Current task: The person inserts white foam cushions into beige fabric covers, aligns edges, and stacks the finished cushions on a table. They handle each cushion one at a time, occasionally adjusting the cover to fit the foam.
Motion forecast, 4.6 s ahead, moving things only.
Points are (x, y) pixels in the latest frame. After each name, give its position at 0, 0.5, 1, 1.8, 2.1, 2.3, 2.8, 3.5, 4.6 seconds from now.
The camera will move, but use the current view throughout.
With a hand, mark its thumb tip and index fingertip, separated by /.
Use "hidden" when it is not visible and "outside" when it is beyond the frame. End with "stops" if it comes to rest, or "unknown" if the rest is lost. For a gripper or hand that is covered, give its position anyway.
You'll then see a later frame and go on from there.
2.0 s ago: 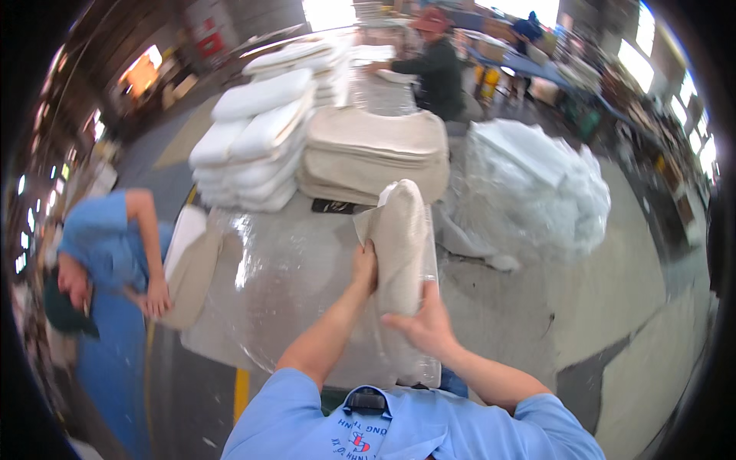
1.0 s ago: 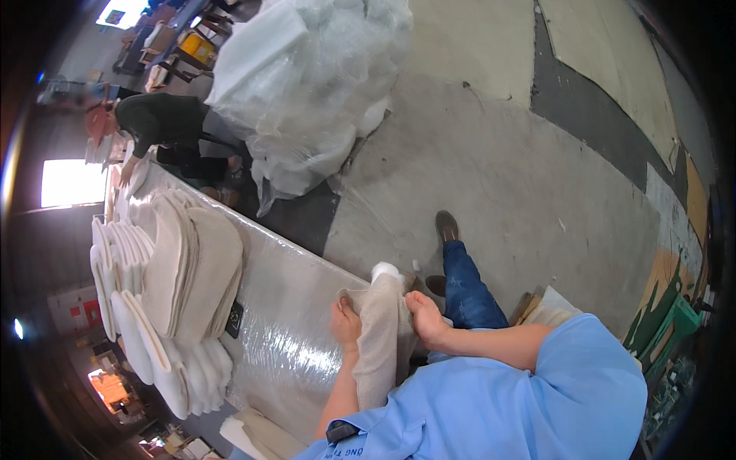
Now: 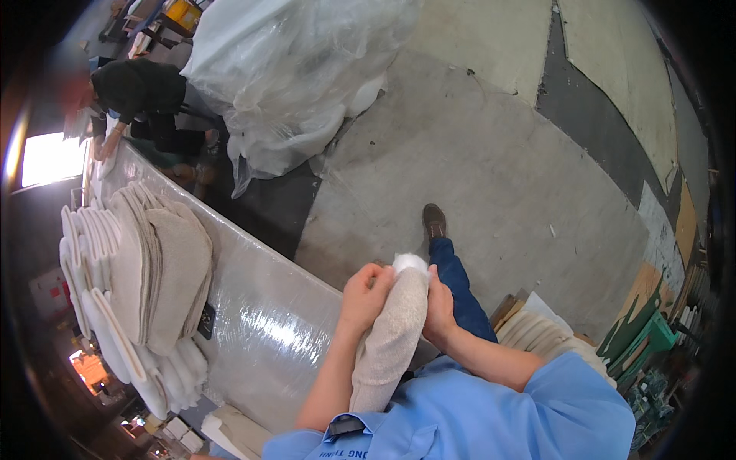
white foam cushion in beige fabric cover: (389, 333) (388, 330) (381, 331) (389, 339) (386, 342) (386, 340) (385, 343) (383, 341) (409, 343)
left hand: (387, 268)/(389, 282) (367, 278)/(370, 298) (367, 273)/(373, 286) (387, 271)/(399, 275) (386, 276)/(400, 277) (388, 276)/(402, 277) (409, 279)/(403, 277) (418, 275)/(417, 277) (406, 267)/(406, 268)
right hand: (433, 266)/(407, 280) (431, 252)/(408, 267) (430, 261)/(423, 268) (425, 287)/(420, 282) (416, 286)/(414, 282) (420, 283)/(421, 281) (418, 273)/(418, 273) (424, 276)/(404, 282) (415, 250)/(411, 264)

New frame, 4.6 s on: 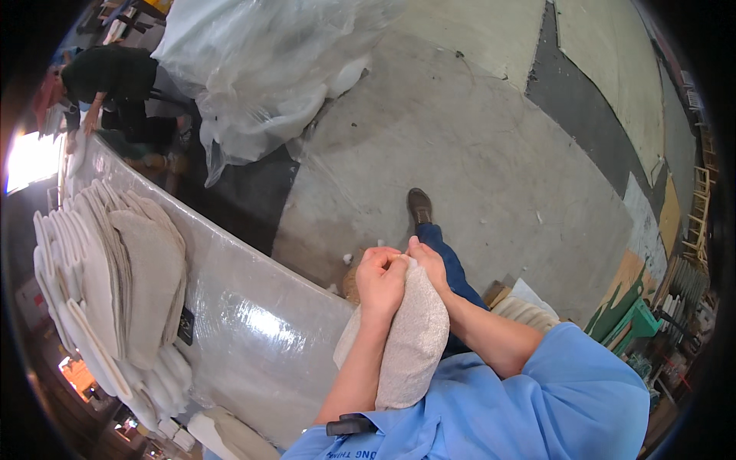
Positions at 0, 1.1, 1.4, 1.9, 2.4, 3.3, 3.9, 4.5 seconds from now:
white foam cushion in beige fabric cover: (408, 339) (441, 337) (427, 333) (390, 345) (386, 343) (381, 343) (407, 337) (420, 334)
left hand: (402, 259)/(402, 259) (422, 255)/(418, 261) (401, 257)/(398, 260) (378, 287)/(386, 285) (378, 282)/(383, 291) (430, 260)/(409, 279) (410, 256)/(413, 274) (413, 247)/(409, 266)
right hand: (410, 238)/(405, 253) (418, 242)/(406, 260) (406, 243)/(396, 263) (413, 258)/(395, 267) (396, 254)/(391, 265) (431, 244)/(413, 255) (409, 236)/(408, 249) (405, 241)/(404, 256)

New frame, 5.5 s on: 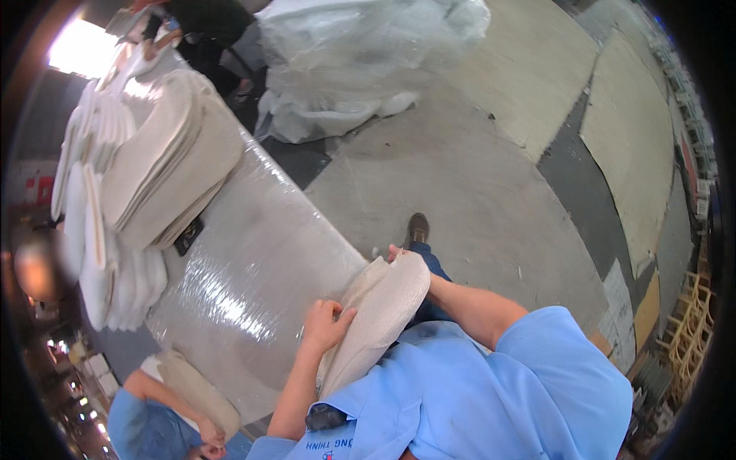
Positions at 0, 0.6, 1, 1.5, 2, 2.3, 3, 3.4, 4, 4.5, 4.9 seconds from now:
white foam cushion in beige fabric cover: (375, 320) (386, 338) (387, 334) (380, 333) (371, 342) (335, 297) (364, 265) (365, 266) (365, 273) (374, 280) (383, 282)
left hand: (352, 308)/(340, 310) (349, 309)/(342, 315) (336, 311)/(338, 320) (330, 333)/(328, 341) (370, 369)/(365, 367) (322, 313)/(302, 310) (343, 259)/(335, 261) (353, 251)/(347, 256) (363, 254)/(366, 257) (356, 249)/(354, 261) (344, 251)/(346, 263)
right hand: (389, 245)/(391, 254) (374, 285)/(381, 268) (356, 280)/(365, 272) (355, 287)/(359, 269) (346, 326)/(346, 312) (309, 283)/(315, 288) (384, 245)/(372, 246) (400, 259)/(394, 259) (403, 246)/(396, 244) (399, 247)/(393, 251) (400, 241)/(384, 244)

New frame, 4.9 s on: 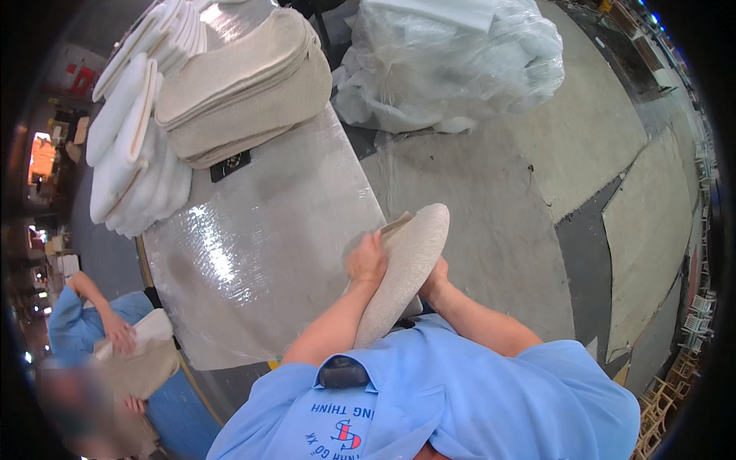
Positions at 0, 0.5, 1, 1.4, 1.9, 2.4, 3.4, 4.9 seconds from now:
white foam cushion in beige fabric cover: (400, 274) (403, 276) (393, 276) (400, 282) (388, 277) (396, 267) (379, 304) (376, 306)
left hand: (378, 232)/(373, 245) (380, 236)/(376, 248) (395, 216)/(388, 221) (397, 218)/(390, 223) (391, 218)/(382, 223) (369, 249)/(367, 265) (342, 294)/(339, 299) (323, 291)/(320, 299)
right hand: (427, 243)/(411, 240) (408, 251)/(402, 250) (414, 245)/(403, 251) (426, 238)/(409, 246) (420, 224)/(411, 235) (422, 231)/(410, 236) (386, 212)/(382, 196) (369, 244)/(376, 238)

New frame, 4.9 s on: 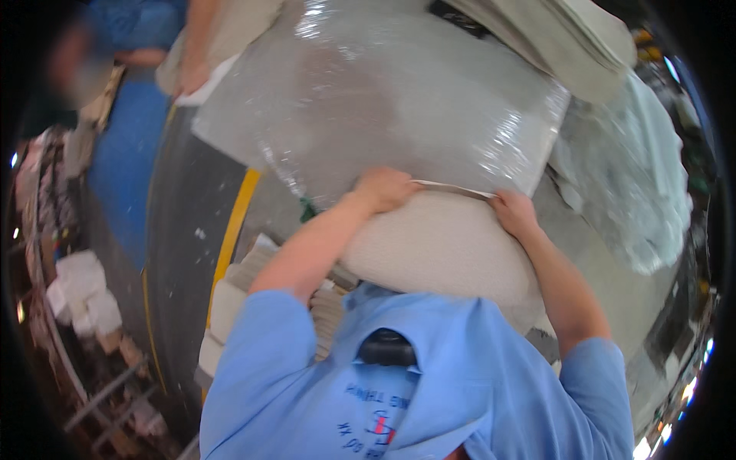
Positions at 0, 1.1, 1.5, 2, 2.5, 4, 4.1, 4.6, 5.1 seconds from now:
white foam cushion in beige fabric cover: (440, 246) (446, 242) (443, 251) (451, 246) (444, 258) (475, 227) (473, 228) (466, 201) (466, 177)
left hand: (418, 188)/(400, 189) (436, 191)/(424, 191) (456, 197)/(435, 198) (363, 218)/(344, 209) (351, 213)/(337, 231) (318, 198)/(365, 185) (316, 205)/(367, 190) (336, 183)/(351, 151) (339, 114)/(356, 52)
right hand: (489, 200)/(494, 201) (490, 200)/(493, 206) (493, 191)/(494, 200) (535, 240)/(545, 236) (516, 245)/(518, 264) (605, 227)/(580, 204) (606, 223)/(580, 203) (592, 206)/(573, 199) (546, 217)/(526, 217)

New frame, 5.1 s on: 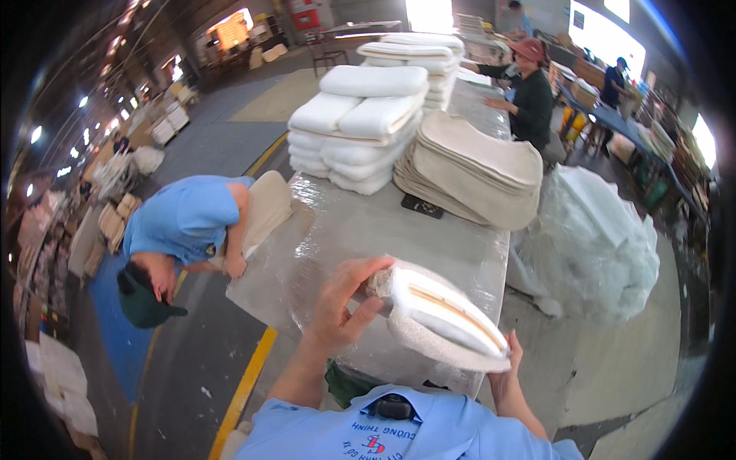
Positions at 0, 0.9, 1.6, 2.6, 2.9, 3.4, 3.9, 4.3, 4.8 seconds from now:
white foam cushion in beige fabric cover: (443, 317) (419, 322) (432, 315) (429, 317) (418, 314) (423, 312) (438, 309) (426, 309) (435, 309)
small tuft of white padding: hidden hidden hidden (410, 250) (483, 173) (398, 231) (423, 226) (431, 243) (432, 236)
left hand: (374, 290)/(379, 261) (375, 238)/(391, 240) (407, 232)/(419, 239) (388, 233)/(403, 235) (375, 235)/(393, 236) (387, 232)/(408, 234) (399, 229)/(420, 233) stops
right hand: (515, 328)/(500, 334) (429, 302)/(435, 296) (426, 258)/(427, 258) (413, 252)/(414, 237) (476, 179)/(473, 173) (400, 229)/(400, 225) (414, 223)/(417, 222) (430, 238)/(433, 238) (427, 241)/(432, 232)

